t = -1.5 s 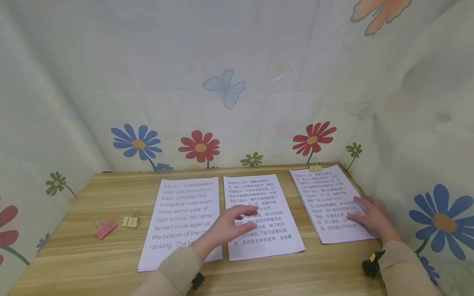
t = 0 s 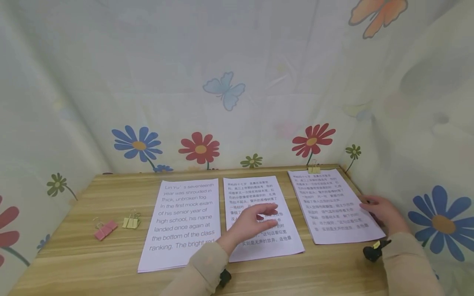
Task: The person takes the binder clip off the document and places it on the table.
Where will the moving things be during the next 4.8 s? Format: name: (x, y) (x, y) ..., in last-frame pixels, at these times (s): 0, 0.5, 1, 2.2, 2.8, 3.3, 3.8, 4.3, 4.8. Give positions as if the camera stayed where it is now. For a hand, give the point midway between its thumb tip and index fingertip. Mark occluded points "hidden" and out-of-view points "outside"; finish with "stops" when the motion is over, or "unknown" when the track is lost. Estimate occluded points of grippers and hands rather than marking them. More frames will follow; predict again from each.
white document with Chinese text: (334, 204) (333, 204) hidden (318, 182) (302, 190) (295, 192) (288, 192) (283, 195) (284, 198)
yellow binder clip: (314, 169) (314, 170) hidden (302, 134) (288, 134) (282, 134) (273, 133) (266, 140) (265, 145)
left hand: (273, 212) (282, 211) (289, 208) (301, 173) (277, 149) (262, 133) (258, 128) (256, 129) (256, 134)

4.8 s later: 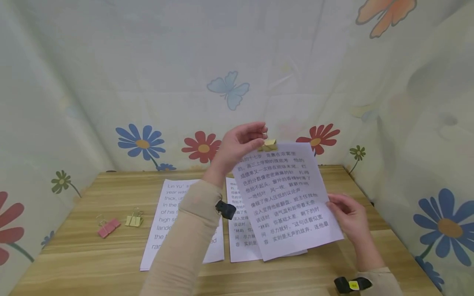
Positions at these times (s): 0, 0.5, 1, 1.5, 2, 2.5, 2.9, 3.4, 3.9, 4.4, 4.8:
white document with Chinese text: (287, 199) (285, 199) (294, 194) (299, 192) (302, 191) (302, 191) (305, 190) (311, 190) (316, 191) (323, 192) (325, 195)
yellow binder clip: (268, 145) (266, 145) (253, 133) (249, 175) (231, 193) (196, 202) (170, 206) (146, 216) (133, 227) (124, 242) (121, 244)
left hand: (259, 133) (257, 134) (241, 127) (239, 168) (221, 185) (189, 193) (163, 196) (140, 204) (127, 215) (125, 227) (122, 228)
right hand: (320, 198) (320, 197) (324, 196) (327, 198) (329, 200) (329, 200) (332, 200) (336, 199) (340, 201) (346, 204) (347, 205)

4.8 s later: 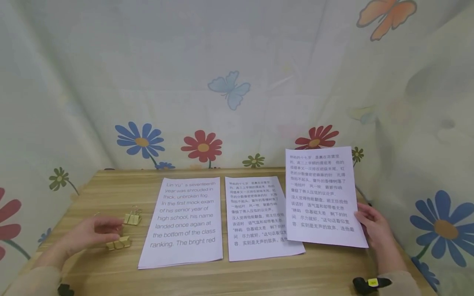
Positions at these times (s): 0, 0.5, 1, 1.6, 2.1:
white document with Chinese text: (324, 196) (331, 197) (333, 202) (331, 204) (330, 207)
left hand: (121, 227) (115, 219) (119, 213) (136, 214) (149, 217)
right hand: (345, 206) (353, 205) (356, 206) stops

